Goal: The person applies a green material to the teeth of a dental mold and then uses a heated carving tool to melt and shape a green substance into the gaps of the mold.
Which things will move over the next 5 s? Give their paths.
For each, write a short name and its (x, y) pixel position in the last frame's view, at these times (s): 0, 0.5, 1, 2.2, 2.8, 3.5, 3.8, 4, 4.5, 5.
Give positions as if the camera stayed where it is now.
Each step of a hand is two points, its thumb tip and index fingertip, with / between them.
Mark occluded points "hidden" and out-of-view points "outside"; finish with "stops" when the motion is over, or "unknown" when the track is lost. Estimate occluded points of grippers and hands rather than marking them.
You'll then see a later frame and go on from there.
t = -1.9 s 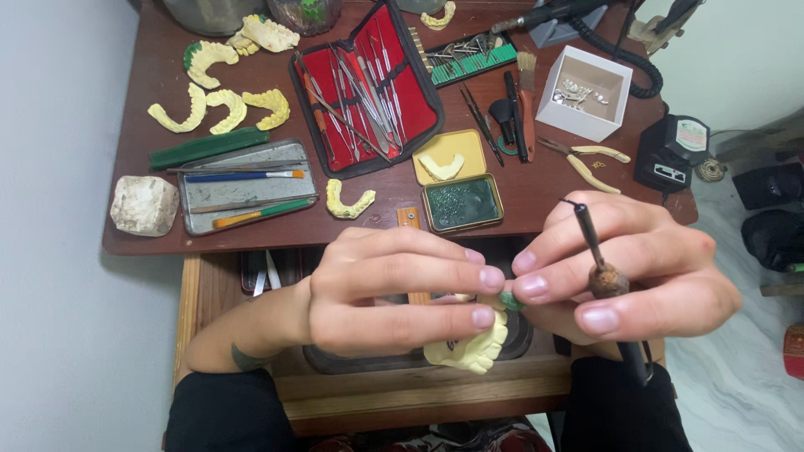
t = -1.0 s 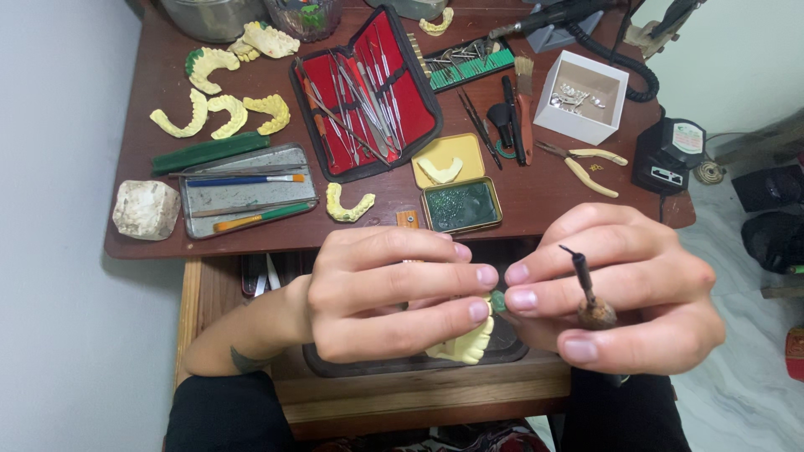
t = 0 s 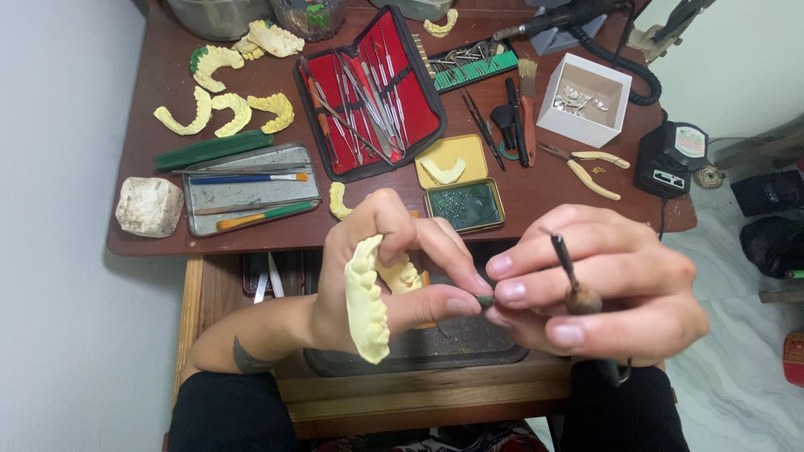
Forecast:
yellow dental mold: (372, 296) (375, 268) (379, 274) (378, 277) (366, 214) (352, 200) (350, 156) (361, 161) (427, 212) (423, 216)
black corded heated carving tool: (585, 308) (573, 291) (583, 294) (561, 291) (488, 194) (587, 127) (591, 112) (573, 161) (555, 197) (548, 200)
small green wax piece: (485, 300) (484, 292) (492, 305) hidden hidden hidden (381, 201) (381, 201) hidden hidden
left hand: (468, 304)/(391, 260) (467, 278)/(404, 242) (473, 299)/(410, 251) (471, 279)/(401, 246) (368, 219)/(361, 174) (371, 235)/(351, 201) (386, 173)/(350, 142) (404, 199)/(394, 159) (433, 236)/(443, 211) (430, 240)/(433, 216)
right hand: (485, 307)/(561, 326) (474, 299)/(536, 296) (483, 317)/(552, 294) (469, 290)/(516, 274) (435, 203)/(427, 178) (547, 98)/(528, 82) (530, 93)/(541, 63) (504, 169)/(502, 155) (499, 211)/(503, 195) (495, 211)/(501, 198)

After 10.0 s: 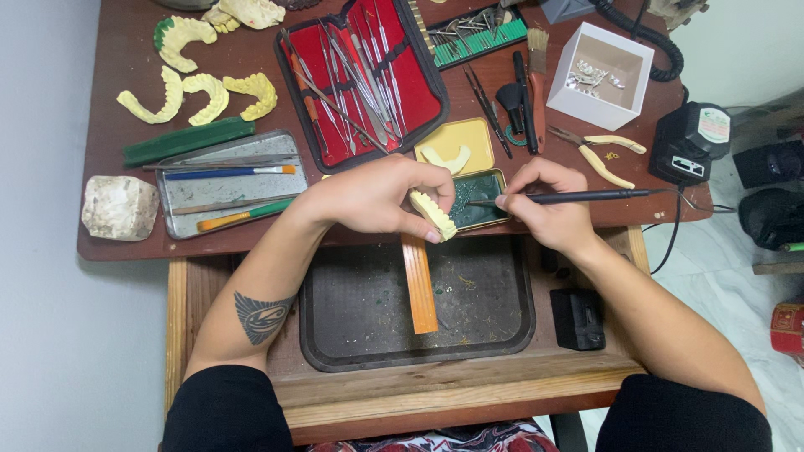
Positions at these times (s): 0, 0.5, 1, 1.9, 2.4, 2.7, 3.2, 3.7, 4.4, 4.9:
yellow dental mold: (432, 216) (433, 216) (432, 216) (432, 215) (432, 215) (433, 216) (433, 216) (433, 217) (431, 217) (430, 256)
black corded heated carving tool: (560, 197) (561, 198) (563, 197) (562, 196) (561, 197) (563, 199) (561, 199) (563, 198) (588, 191) (658, 259)
left hand: (439, 238)/(442, 214) (439, 239)/(442, 213) (439, 238)/(443, 215) (440, 240)/(443, 213) (440, 240)/(443, 213) (440, 240)/(442, 215) (438, 239)/(441, 213) (440, 239)/(443, 214) (439, 241)/(442, 214) (449, 295)/(450, 253)
right hand: (503, 194)/(511, 194) (503, 195)/(510, 196) (505, 195)/(510, 196) (504, 194)/(510, 195) (502, 194)/(508, 193) (504, 195)/(509, 196) (502, 196)/(510, 196) (504, 195)/(510, 194) (520, 190)/(531, 184) (594, 286)/(602, 250)

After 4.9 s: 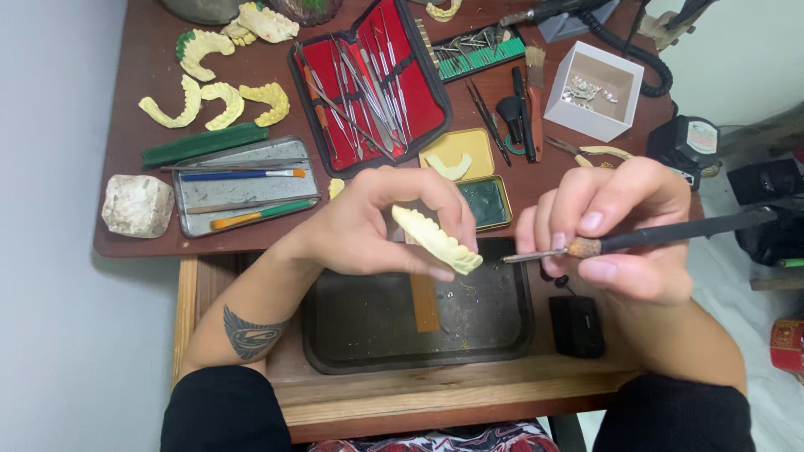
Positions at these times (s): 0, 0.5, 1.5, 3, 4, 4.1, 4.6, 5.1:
yellow dental mold: (436, 241) (450, 264) (461, 282) (461, 299) (460, 311) stops
black corded heated carving tool: (641, 237) (664, 282) (653, 289) (657, 295) (657, 301) stops
left hand: (452, 278)/(454, 238) (458, 296)/(449, 229) (465, 322)/(467, 248) (474, 330)/(464, 277) (473, 330)/(465, 291) (473, 330)/(465, 291) (469, 329)/(461, 296) (464, 325)/(460, 298)
right hand: (585, 265)/(591, 230) (611, 300)/(625, 272) (601, 308)/(617, 278) (608, 309)/(627, 282) (608, 316)/(623, 291) stops

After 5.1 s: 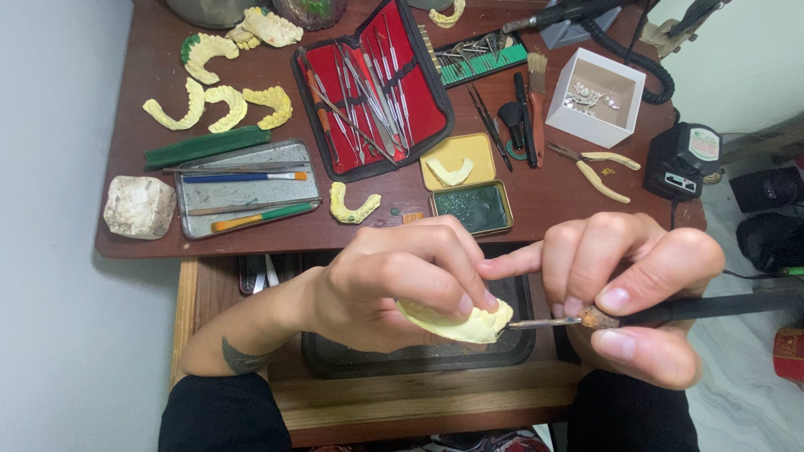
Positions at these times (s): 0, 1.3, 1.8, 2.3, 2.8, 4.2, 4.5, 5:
yellow dental mold: (460, 321) (460, 326) (460, 327) (462, 325) (461, 321) (406, 216) (410, 215) (438, 233)
black corded heated carving tool: (657, 314) (660, 317) (660, 319) (662, 314) (666, 304) (514, 150) (512, 151) (526, 141)
left hand: (463, 333)/(460, 306) (453, 324)/(462, 308) (448, 324)/(463, 311) (454, 326)/(462, 311) (464, 334)/(465, 303) (425, 260)/(387, 168) (427, 259)/(389, 168) (441, 267)/(453, 229)
right hand: (609, 329)/(625, 301) (612, 332)/(625, 309) (612, 334)/(625, 311) (611, 330)/(623, 305) (618, 322)/(632, 293) (463, 190)/(469, 182) (460, 191)/(466, 184) (470, 183)/(465, 173)

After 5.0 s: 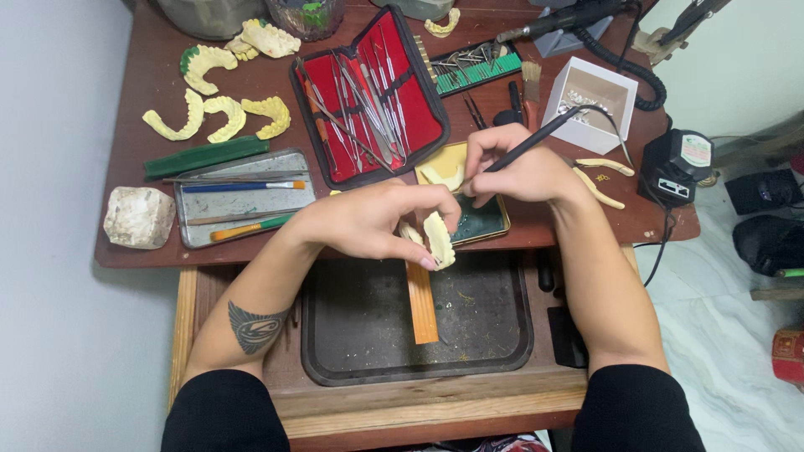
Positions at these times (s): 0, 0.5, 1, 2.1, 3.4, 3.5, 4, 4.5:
yellow dental mold: (435, 240) (442, 193) (474, 212) (432, 237) stops
black corded heated carving tool: (520, 148) (564, 181) (566, 199) (562, 199) stops
left hand: (438, 273)/(449, 235) (451, 219)/(462, 180) (476, 241)/(498, 197) (446, 257)/(442, 231) stops
right hand: (466, 189)/(461, 180) (497, 198)/(503, 187) (495, 210)/(505, 204) stops

